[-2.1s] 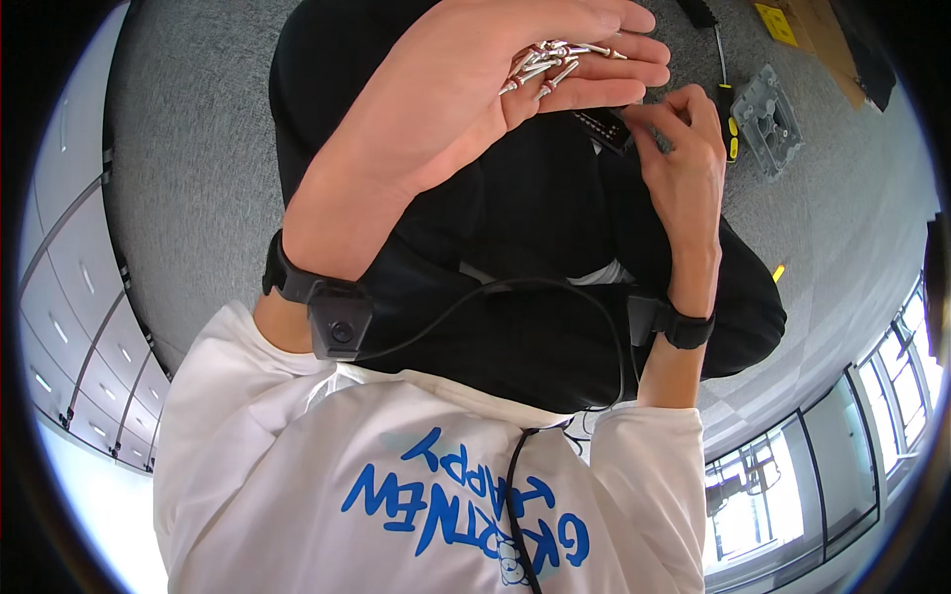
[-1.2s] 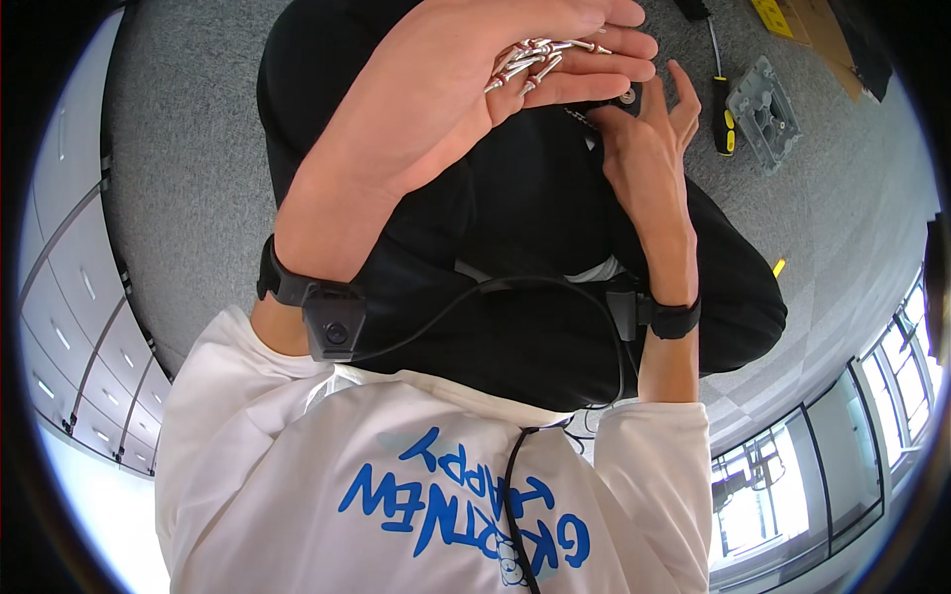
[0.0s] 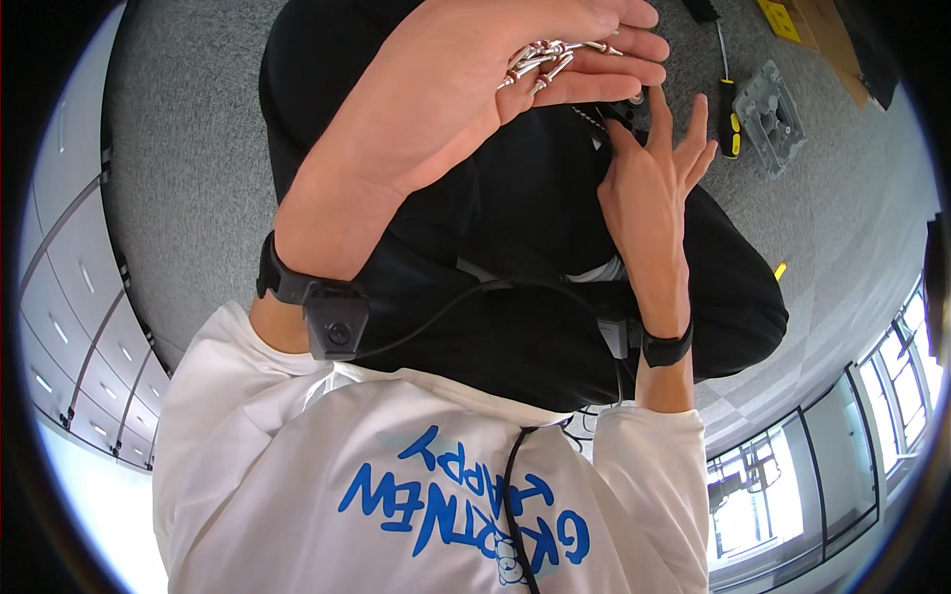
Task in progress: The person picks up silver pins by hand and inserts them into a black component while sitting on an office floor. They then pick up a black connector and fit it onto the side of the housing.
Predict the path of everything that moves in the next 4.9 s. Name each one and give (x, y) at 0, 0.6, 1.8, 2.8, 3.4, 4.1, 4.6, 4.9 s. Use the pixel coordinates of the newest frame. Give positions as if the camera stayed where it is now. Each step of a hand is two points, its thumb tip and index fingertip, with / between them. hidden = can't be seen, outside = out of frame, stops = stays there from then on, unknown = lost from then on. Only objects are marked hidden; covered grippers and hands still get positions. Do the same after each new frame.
right hand: (624, 158)/(620, 134) (619, 130)/(616, 123) (638, 157)/(605, 117) (621, 129)/(593, 107) (611, 112)/(593, 100) (615, 104)/(592, 83) (607, 115)/(595, 99) (626, 102)/(617, 70)

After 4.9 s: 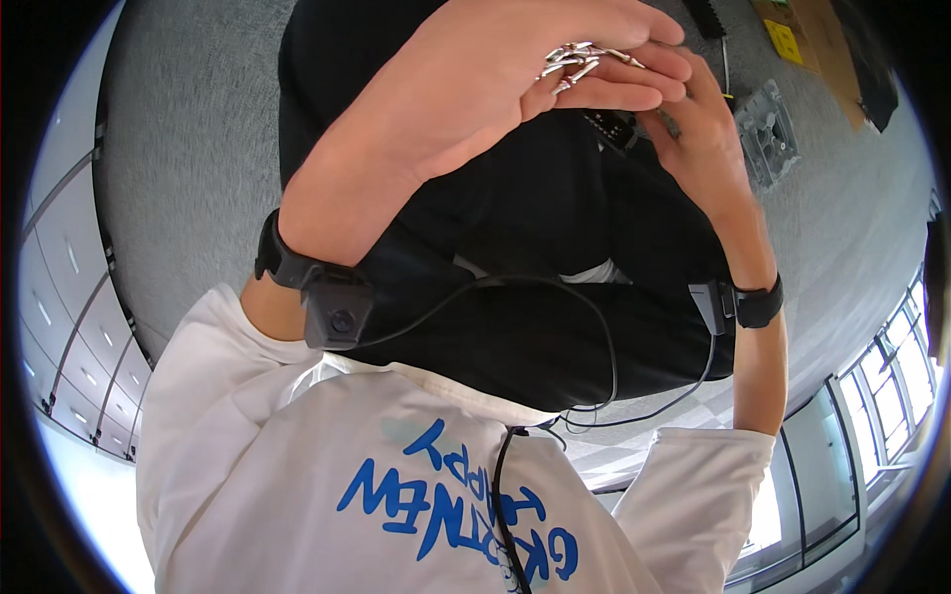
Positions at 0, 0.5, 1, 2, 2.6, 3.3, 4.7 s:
left hand: (609, 11)/(667, 39) (615, 13)/(660, 35) (624, 15)/(657, 39) (637, 16)/(666, 45) (625, 18)/(661, 44) (632, 18)/(666, 41) (621, 16)/(656, 43)
right hand: (632, 109)/(627, 78) (603, 108)/(608, 78) (669, 121)/(693, 117) (645, 140)/(648, 132) (611, 123)/(611, 115) (667, 119)/(669, 114) (630, 131)/(630, 124)

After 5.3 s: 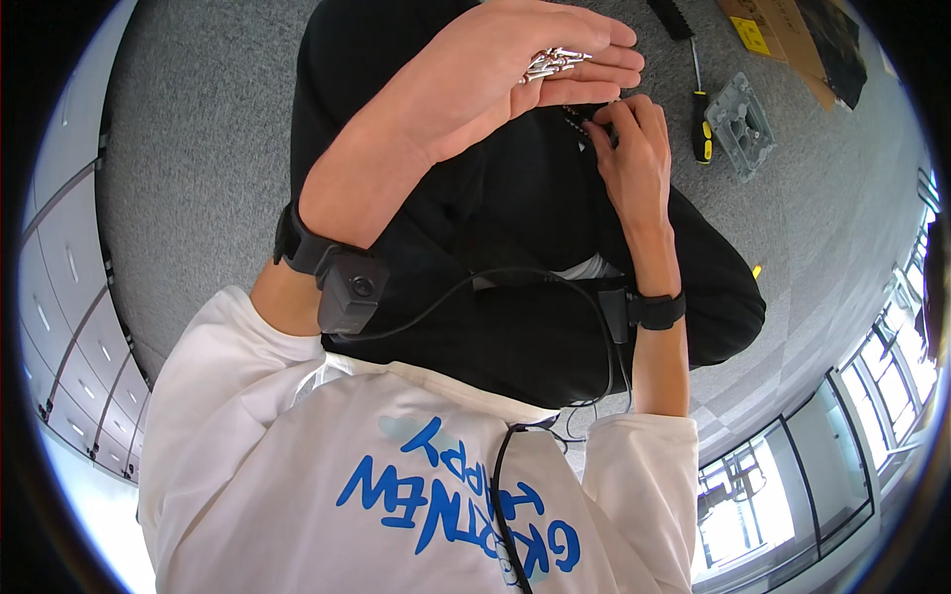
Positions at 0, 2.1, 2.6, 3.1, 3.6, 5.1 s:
bunch of silver pins: (554, 62) (557, 82) (539, 65) (547, 68) (549, 62) (551, 75)
silver pin: hidden (639, 109) (660, 96) (647, 104) (628, 114) hidden
right hand: (597, 126)/(604, 120) (636, 137)/(643, 137) (694, 143)/(698, 131) (662, 92)/(662, 78) (650, 116)/(646, 111) (633, 115)/(649, 96)

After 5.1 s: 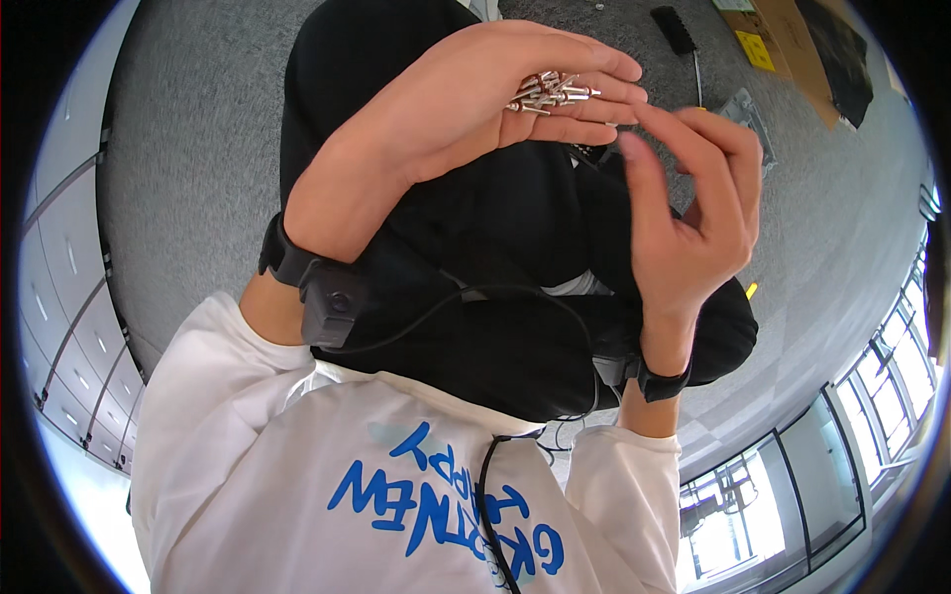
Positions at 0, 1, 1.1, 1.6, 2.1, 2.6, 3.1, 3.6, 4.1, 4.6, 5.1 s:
left hand: (587, 36)/(627, 68) (582, 37)/(625, 52) (581, 36)/(622, 51) (590, 43)/(631, 55) (585, 41)/(625, 54) (590, 51)/(626, 75) (588, 37)/(628, 70) (584, 37)/(614, 57) (595, 31)/(629, 56) (598, 38)/(624, 57) (596, 55)/(627, 76)
right hand: (631, 135)/(648, 117) (624, 153)/(623, 145) (618, 150)/(619, 144) (607, 146)/(608, 142) (632, 143)/(647, 139) (576, 119)/(583, 101) (612, 118)/(621, 102) (625, 157)/(623, 148) (605, 150)/(611, 146) (628, 153)/(645, 153) (571, 126)/(582, 109)

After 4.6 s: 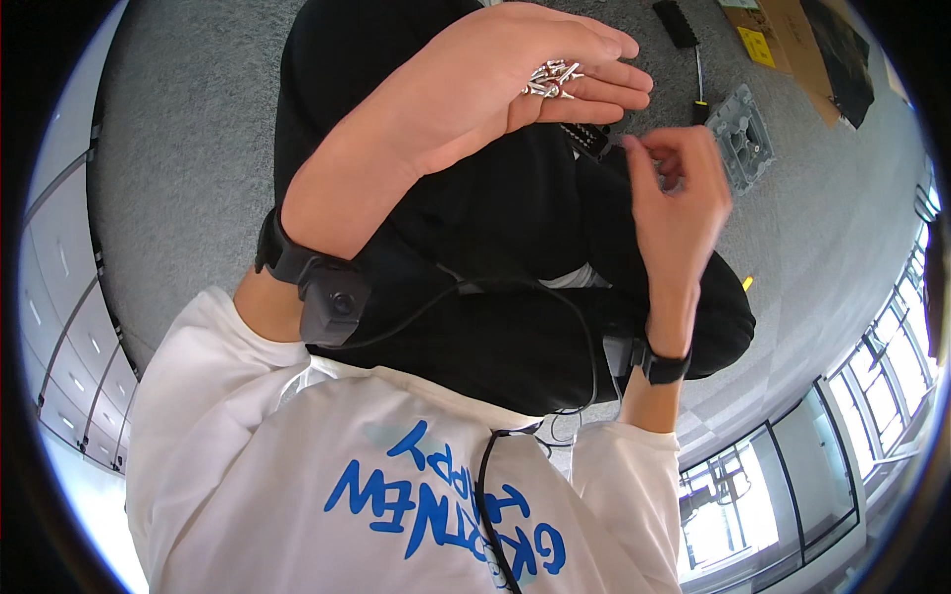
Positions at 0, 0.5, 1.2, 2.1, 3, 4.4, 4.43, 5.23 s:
bunch of silver pins: (551, 79) (550, 87) (542, 72) (551, 71) (538, 70) (526, 64) (524, 63) (528, 55)
silver pin: hidden hidden (646, 143) (590, 135) hidden hidden hidden hidden
left hand: (600, 27)/(624, 48) (597, 44)/(627, 67) (585, 33)/(619, 44) (592, 37)/(623, 46) (586, 31)/(621, 44) (591, 17)/(623, 36) (588, 18)/(618, 36) (569, 16)/(615, 43)
right hand: (626, 144)/(644, 145) (570, 117)/(581, 100) (653, 156)/(663, 152) (597, 142)/(610, 145) (610, 119)/(626, 97) (569, 120)/(566, 109) (568, 120)/(565, 109) (528, 92)/(536, 70)

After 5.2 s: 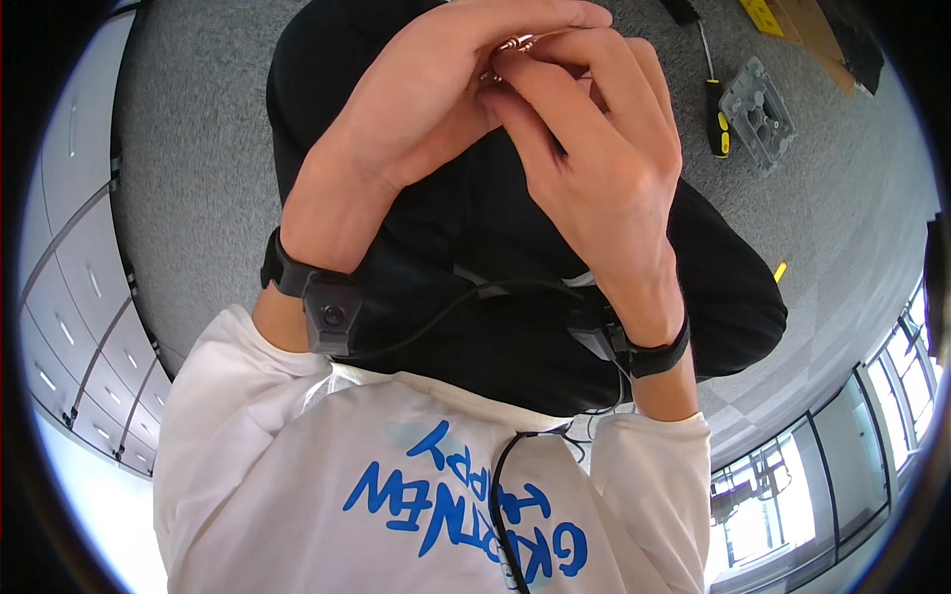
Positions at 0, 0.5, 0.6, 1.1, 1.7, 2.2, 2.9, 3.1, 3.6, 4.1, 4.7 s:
bunch of silver pins: (507, 53) (512, 43) (516, 47) (516, 49) (514, 53) (522, 65) (516, 69) (520, 56) (525, 56) (530, 63) (536, 71)
silver pin: hidden (645, 100) (632, 103) (577, 114) hidden hidden hidden hidden hidden hidden hidden
silver pin: hidden hidden hidden hidden hidden hidden (596, 76) (638, 104) (584, 117) hidden hidden
left hand: (538, 7)/(599, 28) outside/(609, 6) outside/(607, 5) outside/(605, 11) (541, 1)/(603, 16) (559, 11)/(607, 24) (553, 5)/(614, 26) (550, 8)/(607, 19) (549, 18)/(603, 23) unknown
right hand: (513, 91)/(512, 69) (636, 104)/(647, 94) (645, 107)/(653, 98) (590, 121)/(591, 114) (581, 120)/(576, 110) (623, 108)/(633, 87) (601, 99)/(610, 88) (655, 111)/(660, 101) (601, 123)/(595, 112) (591, 120)/(589, 115) (647, 123)/(643, 99)

